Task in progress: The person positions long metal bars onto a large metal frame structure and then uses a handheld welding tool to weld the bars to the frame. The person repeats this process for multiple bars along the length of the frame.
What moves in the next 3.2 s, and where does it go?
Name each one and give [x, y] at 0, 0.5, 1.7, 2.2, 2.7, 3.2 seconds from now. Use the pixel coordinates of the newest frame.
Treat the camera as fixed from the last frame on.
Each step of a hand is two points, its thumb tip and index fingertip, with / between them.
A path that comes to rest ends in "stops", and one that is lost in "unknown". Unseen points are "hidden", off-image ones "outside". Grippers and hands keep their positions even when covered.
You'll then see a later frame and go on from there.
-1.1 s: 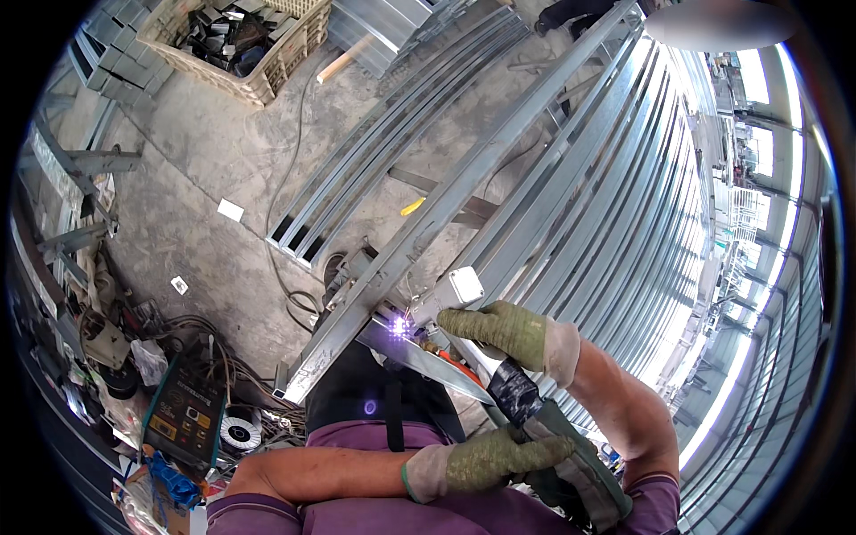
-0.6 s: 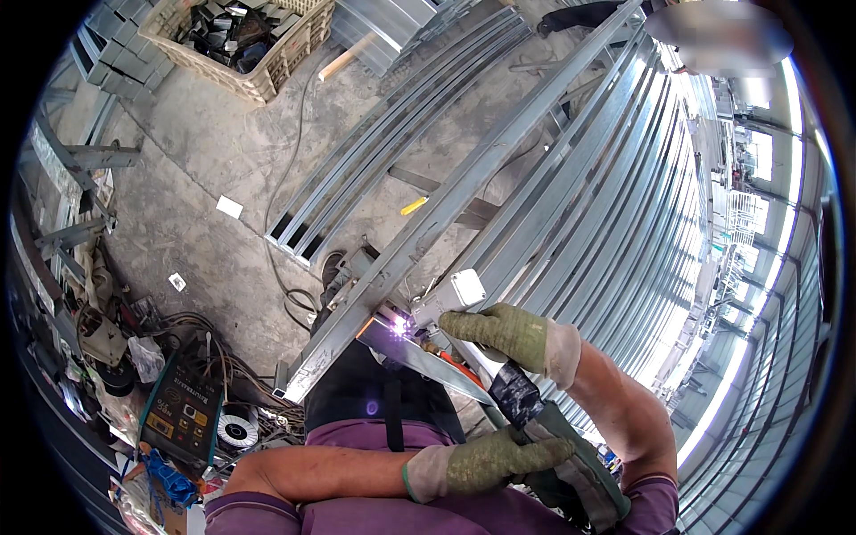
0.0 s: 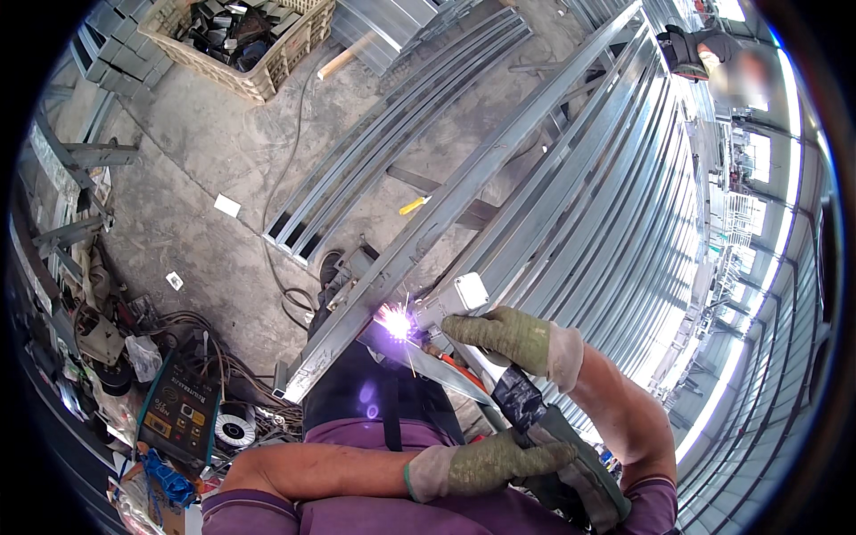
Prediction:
handheld welding gun: [518, 397] [520, 401] [517, 401] [516, 403] [520, 408] [525, 414]
left hand: [564, 454]/[587, 459] [567, 462]/[588, 466] [562, 462]/[580, 464] [563, 463]/[579, 467] [561, 471]/[579, 473] [567, 473]/[581, 470]
right hand: [448, 326]/[445, 342] [462, 347]/[439, 337] [462, 349]/[442, 339] [459, 352]/[435, 340] [462, 357]/[441, 348] [460, 339]/[454, 354]

